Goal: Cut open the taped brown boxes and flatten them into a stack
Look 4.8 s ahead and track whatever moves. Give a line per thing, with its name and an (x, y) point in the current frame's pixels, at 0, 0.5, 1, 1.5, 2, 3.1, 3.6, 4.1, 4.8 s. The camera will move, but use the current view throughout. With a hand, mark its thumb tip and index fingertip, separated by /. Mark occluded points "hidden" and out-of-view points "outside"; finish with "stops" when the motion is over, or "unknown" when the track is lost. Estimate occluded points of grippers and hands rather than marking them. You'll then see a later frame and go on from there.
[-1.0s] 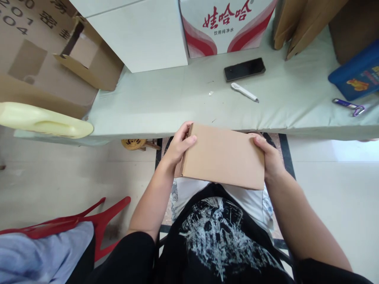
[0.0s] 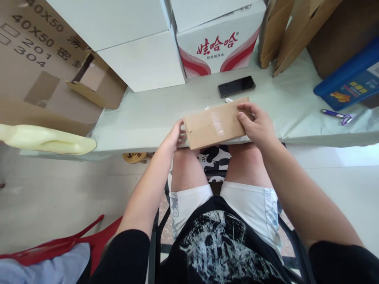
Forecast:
white utility knife: (229, 100) (244, 95) (260, 89) (278, 82) (244, 95) (232, 105) stops
right hand: (237, 115)/(235, 108) (246, 102)/(243, 98) (241, 111)/(238, 111) (261, 93)/(266, 96) (217, 108)/(225, 110) (217, 116)/(216, 118) stops

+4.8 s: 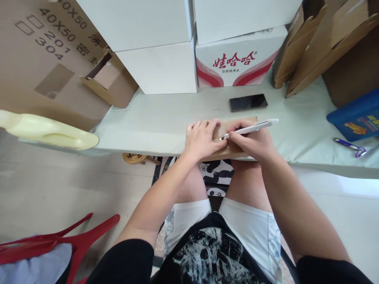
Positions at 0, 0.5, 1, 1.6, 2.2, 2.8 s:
white utility knife: (250, 129) (252, 128) (270, 118) (272, 120) stops
left hand: (224, 139)/(220, 127) (225, 139)/(219, 127) (226, 139)/(219, 127) (225, 139)/(218, 128) (224, 140)/(218, 127) (197, 148)/(193, 139)
right hand: (231, 135)/(230, 136) (234, 135)/(234, 134) (244, 125)/(250, 121) unknown

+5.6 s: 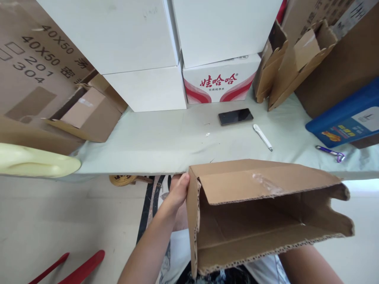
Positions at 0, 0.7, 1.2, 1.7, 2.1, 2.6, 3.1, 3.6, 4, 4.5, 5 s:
small brown cardboard box: hidden hidden (275, 156) outside (363, 103) (327, 68) (305, 60) (285, 67) (288, 63) (315, 67) (315, 67)

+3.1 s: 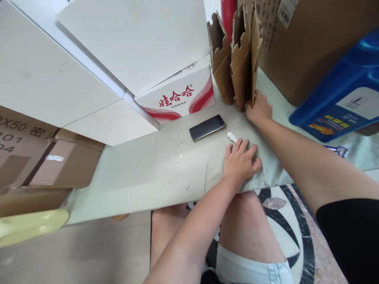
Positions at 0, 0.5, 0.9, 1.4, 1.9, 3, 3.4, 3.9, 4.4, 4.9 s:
small brown cardboard box: (255, 55) (240, 66) (241, 62) (269, 59) stops
left hand: (257, 159)/(256, 149) (257, 159)/(255, 150) (257, 158)/(255, 150) (257, 159)/(256, 150) (246, 159)/(249, 148) (171, 186)/(172, 179) stops
right hand: (247, 102)/(254, 95) (246, 98)/(248, 91) (245, 105)/(251, 87) (249, 122)/(257, 103) (270, 152)/(263, 150) outside outside outside outside/(204, 278) outside

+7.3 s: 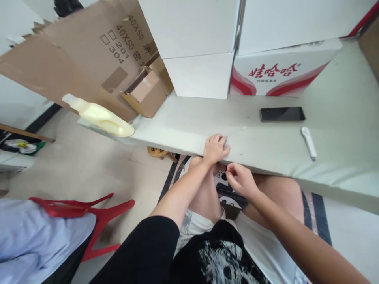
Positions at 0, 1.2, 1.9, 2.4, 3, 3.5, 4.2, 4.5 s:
small brown cardboard box: (145, 93) (145, 93) (145, 95) (185, 110) (246, 122) (246, 117) (252, 121) (256, 127)
right hand: (227, 170)/(225, 172) (174, 139)/(173, 137) (173, 139)/(173, 137) (201, 138)/(198, 136) (283, 129)/(281, 118) (289, 101)/(286, 99) (287, 125)/(277, 111) (290, 127)/(277, 111)

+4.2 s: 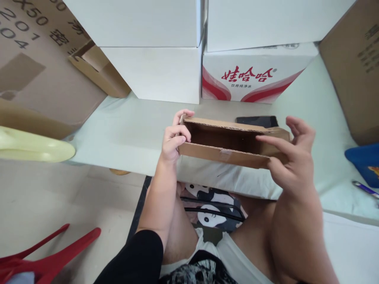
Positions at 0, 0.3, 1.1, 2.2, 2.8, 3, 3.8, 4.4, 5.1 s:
small brown cardboard box: (228, 144) (233, 155) (237, 146) (234, 147) (230, 149) (228, 148) (222, 146) (226, 156) (230, 145)
left hand: (187, 138)/(185, 144) (189, 148)/(186, 150) (201, 149)/(212, 138) (201, 148)/(206, 151) (210, 139)/(199, 126) (206, 132)/(200, 126) (193, 127)/(195, 126) (196, 128)/(199, 131) unknown
right hand: (269, 156)/(257, 139) (274, 167)/(259, 145) (280, 148)/(280, 121) (254, 151)/(274, 131) (265, 144)/(259, 137) (257, 151)/(249, 144) (236, 172)/(242, 154) (272, 140)/(249, 136) (268, 148)/(278, 121)

